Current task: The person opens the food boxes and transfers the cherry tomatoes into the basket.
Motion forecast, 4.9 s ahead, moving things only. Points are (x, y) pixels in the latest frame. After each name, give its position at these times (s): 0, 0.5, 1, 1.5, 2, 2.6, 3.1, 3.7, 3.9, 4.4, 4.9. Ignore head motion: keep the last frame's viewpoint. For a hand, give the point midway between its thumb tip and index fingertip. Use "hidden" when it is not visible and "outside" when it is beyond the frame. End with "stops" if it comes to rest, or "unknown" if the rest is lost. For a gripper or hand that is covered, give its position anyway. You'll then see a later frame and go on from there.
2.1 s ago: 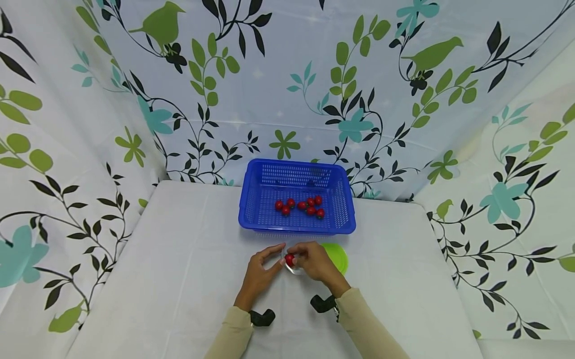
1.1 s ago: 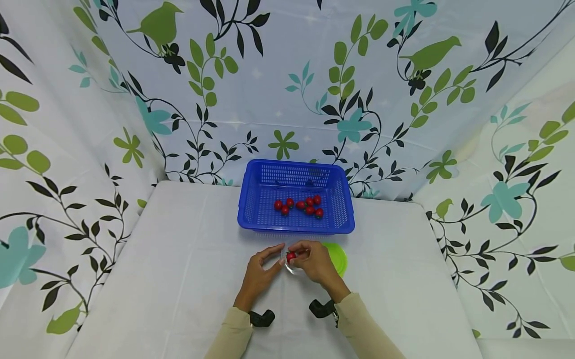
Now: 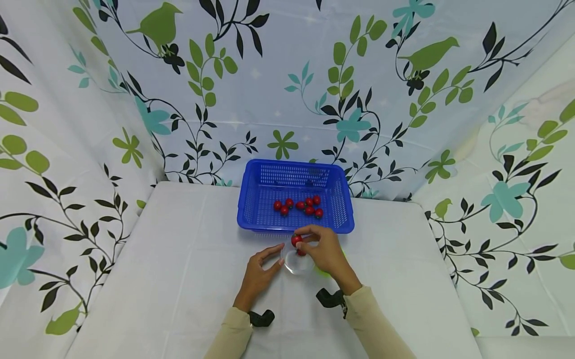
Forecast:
red cherry tomato: (296, 240) (297, 225) (297, 211) (298, 202) (299, 197) (298, 194) (297, 194) (297, 196) (297, 199) stops
right hand: (291, 239) (292, 222) (293, 208) (294, 200) (295, 194) (293, 192) (291, 193) (292, 197) stops

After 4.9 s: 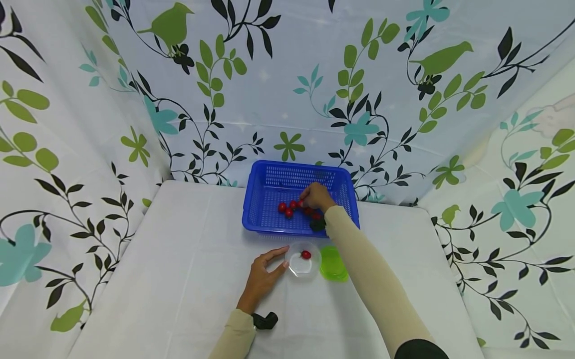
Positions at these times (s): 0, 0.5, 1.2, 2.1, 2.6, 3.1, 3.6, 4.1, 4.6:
red cherry tomato: (306, 255) (306, 255) (306, 255) (306, 255) (303, 255) (298, 263) (293, 261) stops
right hand: (297, 203) (298, 197) (295, 207) (299, 250) (295, 253) (293, 257) (290, 258) (287, 259) (285, 260)

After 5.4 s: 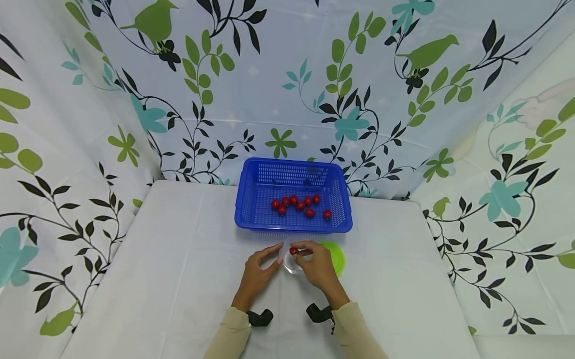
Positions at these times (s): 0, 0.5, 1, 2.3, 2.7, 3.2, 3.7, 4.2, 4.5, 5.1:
red cherry tomato: (294, 250) (293, 246) (294, 240) (293, 224) (293, 220) (298, 210) (298, 207) (295, 204) stops
right hand: (288, 251) (289, 245) (290, 239) (290, 223) (291, 218) (295, 209) (296, 205) (292, 203) stops

